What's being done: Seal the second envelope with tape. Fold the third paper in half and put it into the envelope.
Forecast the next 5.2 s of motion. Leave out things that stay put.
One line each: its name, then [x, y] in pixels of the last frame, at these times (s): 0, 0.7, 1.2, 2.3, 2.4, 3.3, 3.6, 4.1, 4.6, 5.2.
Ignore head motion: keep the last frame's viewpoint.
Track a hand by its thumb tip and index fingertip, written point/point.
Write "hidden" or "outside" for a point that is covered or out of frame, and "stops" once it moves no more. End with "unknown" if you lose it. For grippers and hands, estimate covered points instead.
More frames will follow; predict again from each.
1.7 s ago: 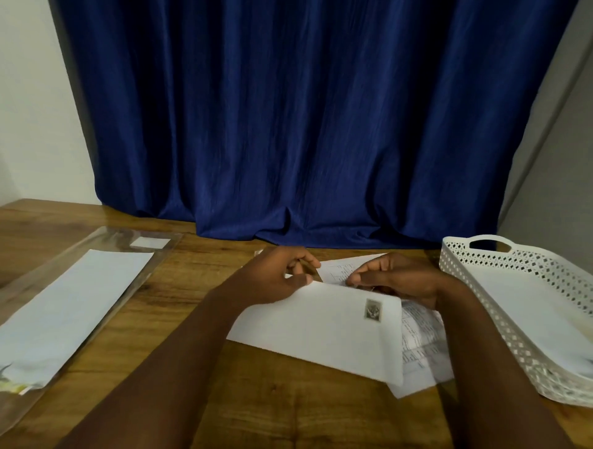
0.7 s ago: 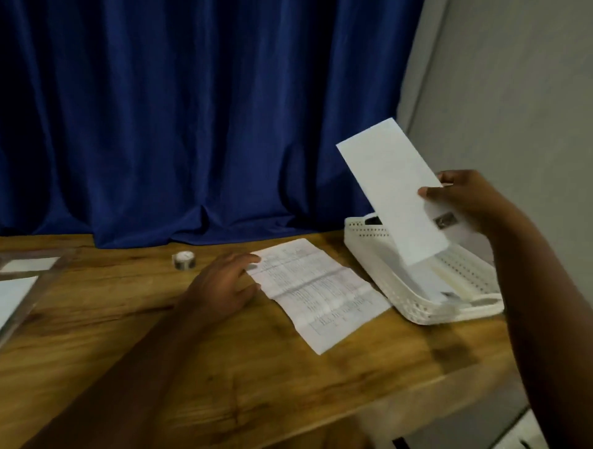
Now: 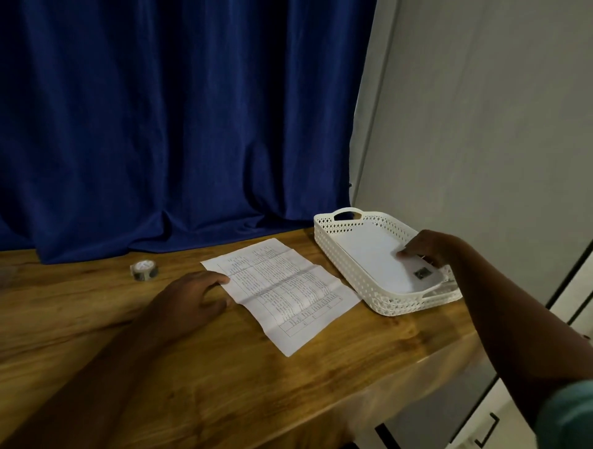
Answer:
printed sheet of paper: [280, 292] [268, 292] [225, 300] [220, 297] [214, 295] [215, 302] [219, 308] [215, 314] [216, 295] [216, 297]
left hand: [228, 296]/[230, 273] [208, 281]/[208, 259] [210, 280]/[195, 254] [225, 286]/[228, 273] [202, 263]/[208, 259] [205, 269]/[179, 237] [232, 296]/[224, 268] [233, 299]/[220, 266] [231, 303]/[221, 271] [228, 307]/[217, 271]
right hand: [397, 260]/[408, 257] [259, 270]/[277, 259] [238, 293]/[206, 285] [247, 222]/[236, 246] [249, 218]/[231, 240] [229, 269]/[229, 270] [237, 268]/[226, 271] [217, 279]/[215, 262] [226, 275]/[243, 261] [233, 271]/[242, 252]

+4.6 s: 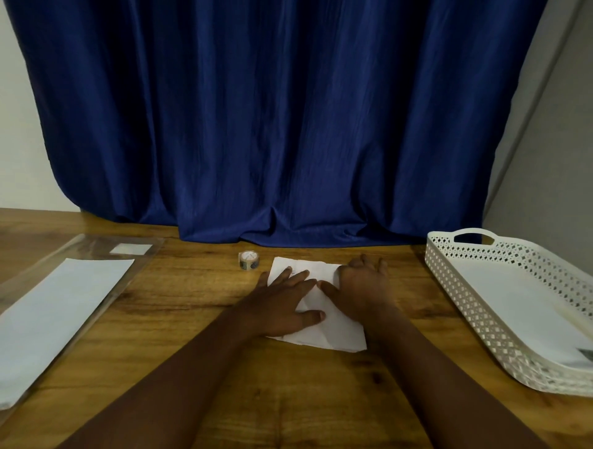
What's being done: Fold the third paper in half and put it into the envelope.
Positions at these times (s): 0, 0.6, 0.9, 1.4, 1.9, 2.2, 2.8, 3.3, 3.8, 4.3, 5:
printed sheet of paper: [317, 305] [317, 307] [322, 300] [323, 304] [327, 298] [330, 286] [323, 286] [322, 285] [325, 278] [320, 293] [317, 299]
left hand: [324, 312]/[317, 276] [321, 315]/[313, 274] [309, 305]/[318, 267] [330, 315]/[315, 279] [343, 333]/[330, 279] [318, 313]/[327, 294] [293, 283]/[288, 261] [306, 290]/[308, 264] [311, 279]/[314, 278] [296, 268]/[297, 265] [322, 302]/[313, 273]
right hand: [322, 280]/[340, 269] [329, 277]/[340, 259] [343, 286]/[365, 275] [315, 278]/[311, 255] [332, 278]/[335, 261] [347, 259]/[347, 268] [342, 273]/[348, 253] [341, 287]/[335, 276] [340, 287]/[336, 275] [348, 263]/[352, 253] [313, 282]/[308, 263]

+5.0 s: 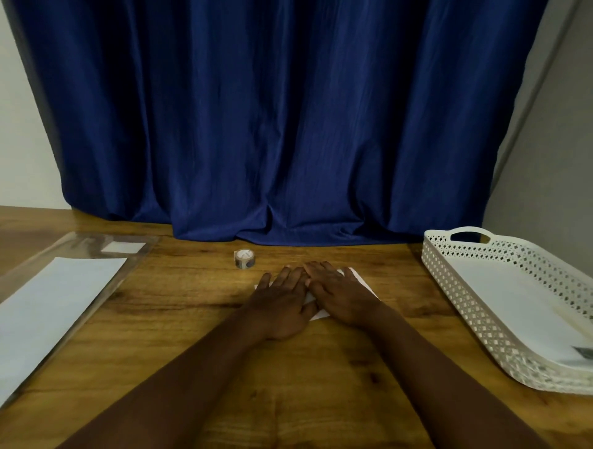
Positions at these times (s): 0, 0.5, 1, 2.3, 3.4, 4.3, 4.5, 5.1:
printed sheet of paper: [313, 298] [314, 305] [317, 316] [301, 278] [283, 264] [306, 234] [309, 234] [347, 224]
white envelope with a torn flap: [49, 315] [49, 315] [49, 315] [49, 315] [14, 330] [76, 138] [164, 124] [257, 189]
left hand: [319, 301]/[309, 272] [310, 287]/[308, 259] [308, 284]/[322, 261] [295, 249]/[288, 238] [25, 321]/outside [67, 162]/[85, 156] [181, 165]/[187, 155] [268, 216]/[268, 202]
right hand: [309, 282]/[305, 262] [319, 280]/[325, 263] [313, 291]/[317, 283] [311, 267]/[308, 266] [315, 284]/[302, 266] [335, 246]/[339, 215] [337, 245]/[323, 240] [351, 255]/[340, 244]

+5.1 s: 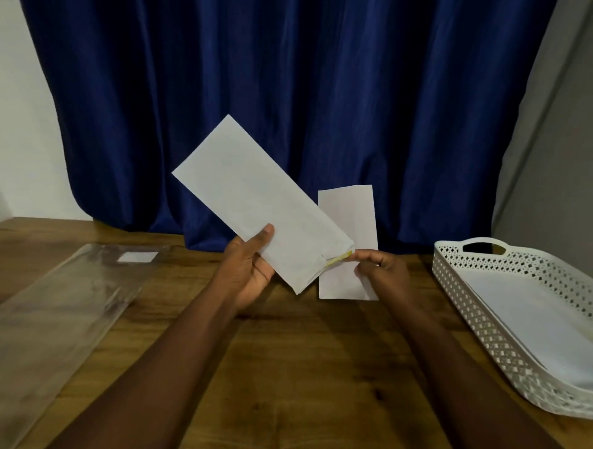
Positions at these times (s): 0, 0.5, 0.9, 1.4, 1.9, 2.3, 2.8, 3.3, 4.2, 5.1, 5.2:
printed sheet of paper: [352, 236] [328, 285] [331, 294] [328, 210] [315, 222] [323, 222] [304, 220] [325, 227] [307, 260] [319, 273] [319, 274]
white envelope with a torn flap: [262, 204] [262, 208] [269, 217] [293, 228] [282, 249] [283, 253] [282, 238] [229, 233] [174, 240] [194, 231] [197, 230]
left hand: [273, 229]/[274, 215] [277, 233]/[274, 218] [284, 240]/[280, 223] [303, 240]/[289, 231] [308, 237]/[308, 241] [307, 237]/[316, 247] [292, 226]/[296, 240] [245, 208]/[247, 227] [197, 200]/[212, 224] [223, 204]/[226, 228] [227, 204]/[228, 228]
right hand: [357, 267]/[345, 256] [328, 264]/[324, 273] [325, 261]/[335, 282] [343, 264]/[344, 253] [318, 287]/[323, 251] [323, 296]/[332, 249] [320, 277]/[325, 256] [334, 256]/[337, 236] [329, 267]/[327, 255] [339, 268]/[341, 255] [339, 270]/[341, 256]

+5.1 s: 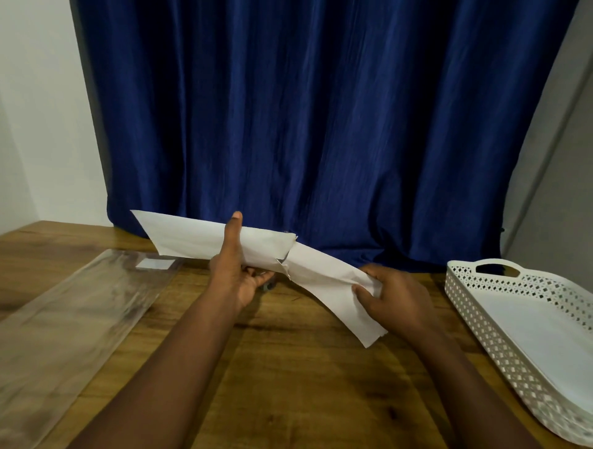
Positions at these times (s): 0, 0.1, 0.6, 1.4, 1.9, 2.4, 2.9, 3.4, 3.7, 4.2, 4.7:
printed sheet of paper: [334, 287] [333, 288] [345, 307] [354, 319] [360, 334] [345, 319] [340, 321] [321, 277] [329, 282] [331, 285] [359, 268]
white envelope with a torn flap: [218, 241] [221, 240] [246, 249] [252, 259] [270, 260] [261, 257] [272, 263] [230, 253] [251, 258] [256, 255] [280, 221]
left hand: [244, 216]/[244, 239] [248, 216]/[247, 239] [275, 230]/[262, 253] [280, 236]/[271, 258] [303, 246]/[277, 266] [292, 241]/[266, 266] [304, 249]/[273, 272] [258, 225]/[254, 251] [279, 232]/[276, 254] [284, 231]/[279, 255] [297, 239]/[298, 237]
right hand: [354, 282]/[355, 270] [354, 285]/[355, 271] [329, 290]/[336, 269] [334, 287]/[341, 291] [336, 285]/[340, 283] [339, 296]/[345, 280] [344, 290]/[348, 285] [345, 278]/[353, 273] [330, 282]/[336, 291] [322, 290]/[323, 275] [343, 271]/[342, 269]

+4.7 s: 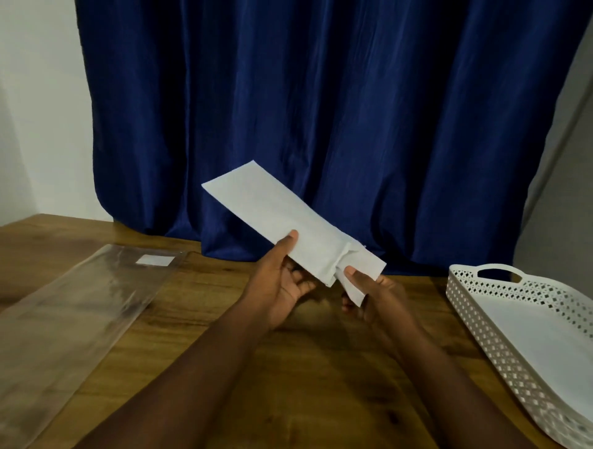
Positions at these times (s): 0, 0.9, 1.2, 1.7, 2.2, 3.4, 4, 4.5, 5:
printed sheet of paper: [361, 269] [338, 290] [330, 294] hidden hidden hidden hidden hidden hidden
white envelope with a torn flap: [283, 219] [256, 220] [239, 228] [257, 228] [275, 234] [323, 321] [326, 318] [324, 317] [302, 342]
left hand: [300, 238]/[300, 237] [273, 220]/[289, 213] [273, 235]/[273, 209] [297, 253]/[289, 214] [314, 262]/[315, 224] [337, 322]/[322, 291] [327, 321]/[318, 289] [327, 321]/[313, 288] [332, 323]/[319, 282]
right hand: [346, 272]/[344, 270] [329, 280]/[323, 274] [314, 292]/[306, 287] [319, 294]/[300, 293] [334, 287]/[311, 281] [345, 288]/[343, 262] [340, 304]/[350, 284] [335, 310]/[343, 288] [354, 305]/[359, 297]

